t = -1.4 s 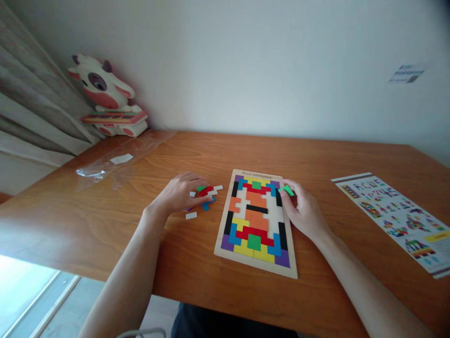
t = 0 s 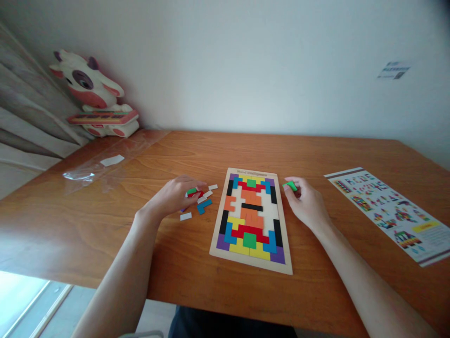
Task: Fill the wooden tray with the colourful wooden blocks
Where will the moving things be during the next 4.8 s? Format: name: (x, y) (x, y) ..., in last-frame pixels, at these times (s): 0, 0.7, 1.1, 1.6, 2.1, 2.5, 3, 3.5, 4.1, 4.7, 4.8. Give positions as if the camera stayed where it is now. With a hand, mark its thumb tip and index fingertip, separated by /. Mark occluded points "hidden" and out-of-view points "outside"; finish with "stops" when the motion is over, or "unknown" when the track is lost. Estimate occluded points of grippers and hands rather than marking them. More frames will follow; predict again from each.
red wooden block: (199, 194) (199, 194) (195, 193) (195, 187) (196, 183) (233, 205) (239, 210) (241, 211) (234, 198) (233, 200) (233, 204)
green square block: (192, 192) (189, 192) hidden hidden hidden (183, 185) stops
left hand: (203, 195)/(208, 190) (201, 196)/(199, 196) (200, 197)/(204, 188) (200, 188)/(200, 188) (201, 184)/(205, 182) (235, 202)/(237, 200) (241, 208)/(241, 207) (239, 210)/(242, 208) (233, 196)/(236, 194) (232, 197)/(235, 196) (234, 203)/(235, 199)
right hand: (285, 185)/(285, 180) (287, 187)/(286, 183) (286, 188)/(285, 183) (284, 189)/(283, 185) (283, 190)/(283, 186) (275, 190)/(272, 187) (245, 213)/(243, 210) (248, 208)/(245, 210) (251, 218)/(243, 211) (253, 217)/(249, 212) (259, 218)/(261, 217)

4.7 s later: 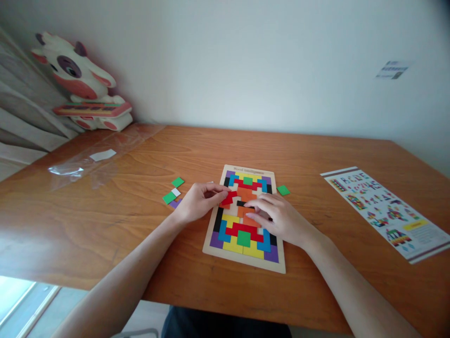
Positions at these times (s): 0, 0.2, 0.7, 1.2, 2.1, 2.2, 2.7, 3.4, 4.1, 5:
red wooden block: (229, 198) (229, 202) (223, 184) (227, 192) (235, 206) (236, 206) (229, 187) (194, 170) (188, 186) (188, 186)
left hand: (229, 195)/(231, 193) (230, 200)/(231, 197) (219, 187)/(224, 178) unknown
right hand: (250, 215)/(246, 210) (255, 216)/(257, 215) (254, 223)/(253, 214) (264, 217)/(267, 223) (258, 221)/(259, 222) (258, 221)/(259, 222) (260, 204)/(258, 206) (257, 202)/(253, 197) (260, 201)/(254, 196) (263, 198)/(258, 194)

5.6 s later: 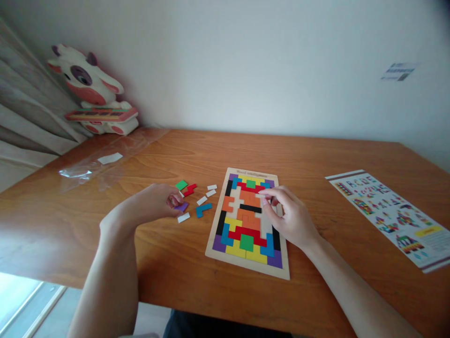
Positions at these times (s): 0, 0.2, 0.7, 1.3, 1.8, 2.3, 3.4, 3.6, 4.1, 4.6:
black bar block: (250, 208) (250, 208) (250, 208) (250, 208) (250, 208) (250, 208) (250, 208) (251, 208) (251, 208) (286, 184)
purple wooden block: (182, 207) (183, 207) (184, 207) (184, 207) (188, 203) hidden (192, 204) stops
right hand: (265, 201)/(261, 197) (265, 201)/(260, 197) (266, 201)/(261, 198) (266, 201)/(260, 199) (265, 202)/(259, 199) (263, 205)/(255, 202) (260, 213)/(265, 211) (259, 212)/(264, 212) (257, 211)/(261, 210) (293, 189)/(293, 191)

